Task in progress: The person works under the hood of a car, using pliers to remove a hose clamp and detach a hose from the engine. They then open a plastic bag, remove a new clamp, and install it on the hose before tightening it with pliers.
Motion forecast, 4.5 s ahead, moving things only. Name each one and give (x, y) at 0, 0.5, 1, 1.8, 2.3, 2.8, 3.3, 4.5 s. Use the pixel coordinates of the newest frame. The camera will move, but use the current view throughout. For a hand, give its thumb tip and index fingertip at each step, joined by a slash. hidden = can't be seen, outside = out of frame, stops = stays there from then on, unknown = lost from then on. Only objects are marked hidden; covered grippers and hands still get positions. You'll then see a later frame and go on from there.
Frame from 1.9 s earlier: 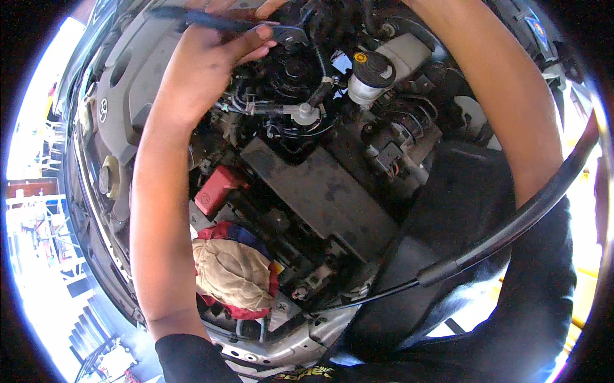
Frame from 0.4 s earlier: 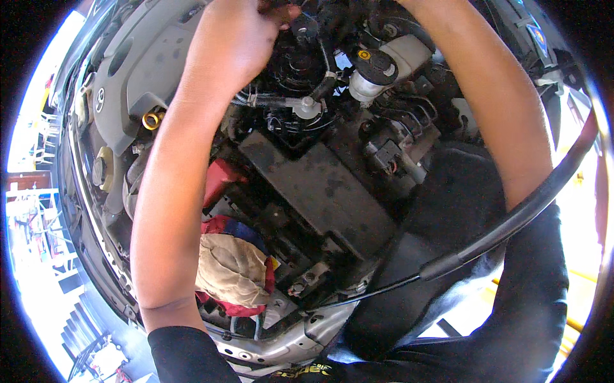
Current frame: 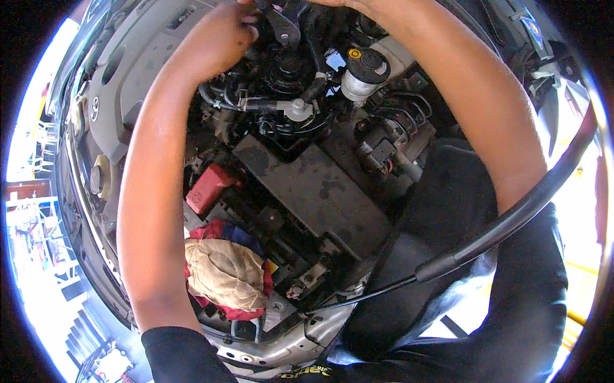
blue-handled pliers: (273, 13) (279, 11) (264, 19) (260, 21) (269, 12) (281, 14) (275, 19) (278, 10)
left hand: (243, 26)/(244, 12) (277, 49)/(273, 29) (268, 51)/(266, 36) outside outside outside (259, 8)/outside outside

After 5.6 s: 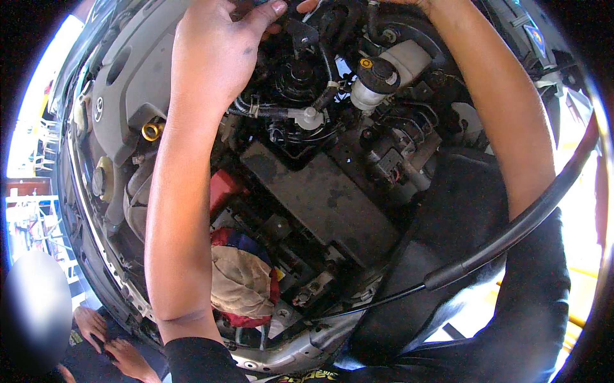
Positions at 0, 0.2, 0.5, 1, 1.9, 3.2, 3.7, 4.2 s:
blue-handled pliers: (288, 21) (288, 22) (282, 23) (279, 25) (282, 22) (280, 23) (313, 24) (415, 49)
left hand: (278, 3)/outside (268, 11)/outside (256, 5)/outside (260, 0)/outside outside outside outside (428, 61)/(389, 8)

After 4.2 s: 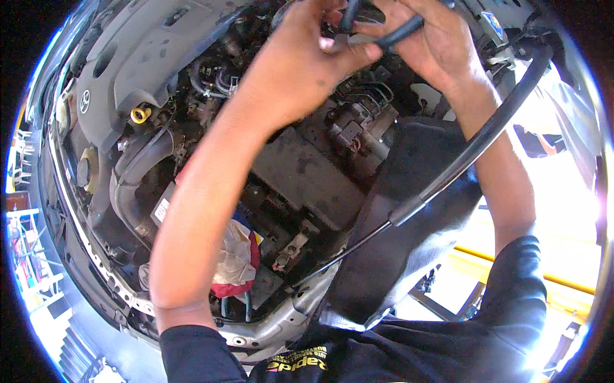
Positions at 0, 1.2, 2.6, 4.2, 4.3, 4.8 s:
blue-handled pliers: (365, 34) (311, 74) (321, 127) stops
left hand: (374, 42)/(345, 4) (275, 85)/(271, 34) (326, 83)/(339, 98) (319, 114)/(313, 88) (319, 114)/(314, 88) (318, 117)/(323, 89)
right hand: outside (336, 114)/(332, 65) (300, 153)/(301, 134) (295, 151)/(297, 121) (294, 152)/(296, 122) (292, 152)/(296, 131)

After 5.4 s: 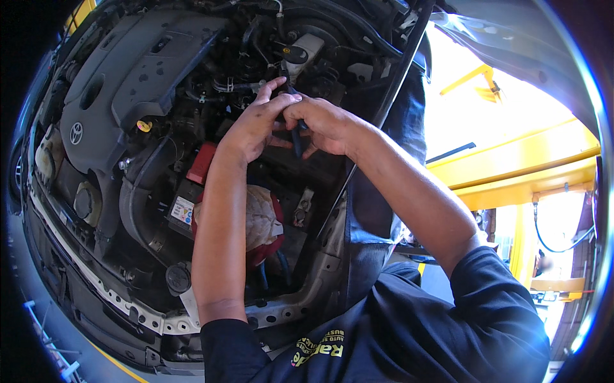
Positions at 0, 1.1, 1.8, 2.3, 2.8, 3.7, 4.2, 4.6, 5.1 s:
blue-handled pliers: (293, 105) (290, 102) (272, 105) (271, 109) (269, 108) (282, 111) (287, 113) (292, 111) (290, 108)
left hand: (295, 96)/(286, 82) (243, 79)/(242, 70) (250, 68)/(264, 56) (248, 68)/(265, 62) (244, 67)/(266, 61) (248, 67)/(268, 60) (249, 69)/(269, 60) (252, 68)/(269, 61) (256, 65)/(270, 62)
right hand: (284, 123)/(279, 117) (281, 129)/(293, 104) (248, 141)/(271, 112) (251, 144)/(268, 118) (246, 147)/(269, 116) (270, 148)/(282, 115) (283, 143)/(274, 117) (290, 142)/(281, 116) (272, 124)/(294, 111)

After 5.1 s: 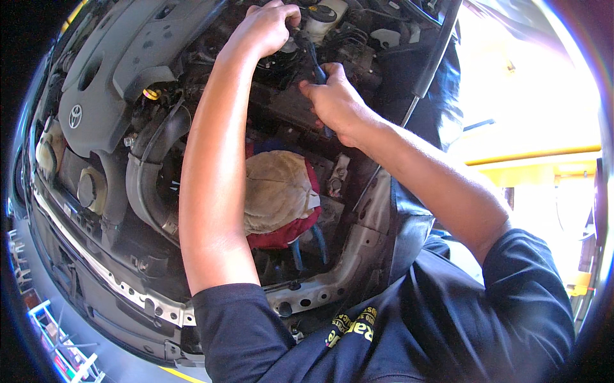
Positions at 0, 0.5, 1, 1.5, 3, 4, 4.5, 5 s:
blue-handled pliers: (317, 70) (313, 77) (307, 78) (304, 76) (364, 122) (246, 4) (241, 2) (224, 9)
left hand: (277, 26)/(292, 22) (277, 27)/(288, 27) (272, 29)/(286, 25) (268, 30)/(282, 26) (305, 140)/(323, 75) outside outside (215, 15)/outside
right hand: (299, 85)/(320, 73) (301, 97)/(322, 77) (293, 105)/(311, 85) (291, 105)/(310, 84) (383, 133)/(337, 129) outside outside outside

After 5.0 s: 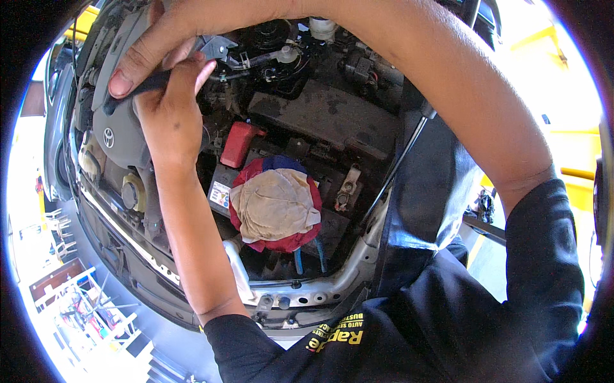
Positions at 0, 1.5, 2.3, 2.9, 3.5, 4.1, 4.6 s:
blue-handled pliers: (187, 59) hidden (243, 95) (229, 49) (286, 111) (280, 83) (287, 91)
left hand: (189, 56)/(188, 34) (230, 68)/(226, 53) (254, 75)/(250, 52) (262, 66)/(261, 49) (274, 63)/(275, 47) (271, 64)/(273, 45) (276, 60)/(276, 45)
right hand: (125, 101)/outside (154, 44)/(135, 8) (215, 180)/(189, 177) (212, 62)/(187, 26) (283, 146)/(279, 144) (296, 110)/(252, 57) (296, 125)/(286, 104)

